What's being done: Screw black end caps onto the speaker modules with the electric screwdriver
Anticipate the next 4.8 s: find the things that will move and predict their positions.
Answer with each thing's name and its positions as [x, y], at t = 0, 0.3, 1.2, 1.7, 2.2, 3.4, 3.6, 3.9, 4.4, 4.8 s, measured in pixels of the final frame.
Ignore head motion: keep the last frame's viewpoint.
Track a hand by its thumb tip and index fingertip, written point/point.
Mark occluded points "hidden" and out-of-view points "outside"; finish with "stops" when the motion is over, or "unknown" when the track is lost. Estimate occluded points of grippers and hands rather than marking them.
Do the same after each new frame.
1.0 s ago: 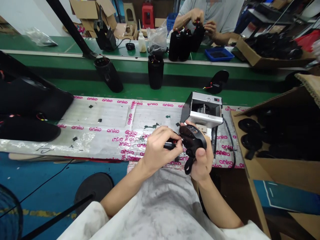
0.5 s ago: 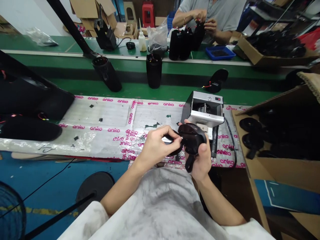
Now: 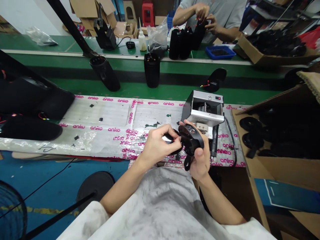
left hand: [178, 139]/[175, 141] [178, 139]/[175, 141] [180, 138]/[181, 139] [180, 139]/[181, 141] [177, 139]/[180, 142] [177, 142]/[180, 146] [178, 142]/[180, 146] [178, 139]/[181, 141] [177, 139]/[180, 142] [177, 137]/[176, 142]
right hand: [198, 149]/[191, 128] [195, 149]/[188, 128] [201, 139]/[189, 125] [199, 138]/[188, 123] [198, 140]/[188, 123] [196, 142]/[189, 125] [197, 144]/[189, 126] [195, 147]/[188, 127] [193, 145]/[188, 127] [190, 149]/[185, 129]

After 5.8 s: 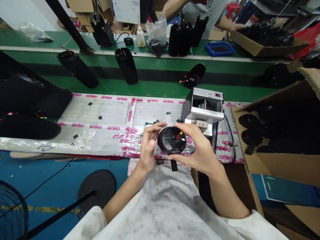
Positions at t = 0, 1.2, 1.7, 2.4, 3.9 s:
black cylindrical speaker module: [167, 140] [169, 145] [169, 150] [169, 138] [170, 140]
black end cap with strap: [173, 140] [170, 143] [169, 148] [170, 136] [170, 137]
left hand: [157, 139]/[162, 129] [159, 141]/[166, 130] [160, 150]/[170, 134] [158, 129]/[170, 123] [168, 120]/[179, 127]
right hand: [165, 157]/[172, 122] [179, 150]/[180, 134] [179, 155]/[182, 141] [179, 141]/[181, 132] [158, 151]/[182, 131]

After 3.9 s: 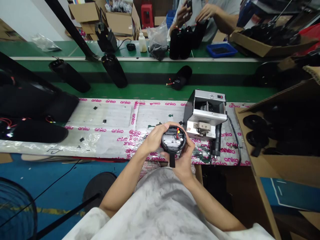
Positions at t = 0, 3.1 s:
black electric screwdriver: [217, 141] [234, 114]

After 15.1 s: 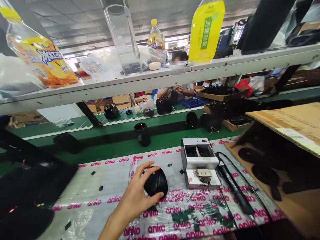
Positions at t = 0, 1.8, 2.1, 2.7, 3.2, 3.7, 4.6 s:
black cylindrical speaker module: [155, 183] [163, 188] [169, 191] [170, 190] [169, 196] [169, 192] [164, 190]
black end cap with strap: hidden [260, 177] [238, 187] [198, 206] [210, 193] [191, 180] [178, 190]
left hand: [156, 190]/[159, 170] [168, 194]/[156, 171] [175, 202]/[165, 173] [175, 180]/[177, 180] [176, 190]/[180, 188] [176, 182]/[178, 183] [169, 189]/[172, 187]

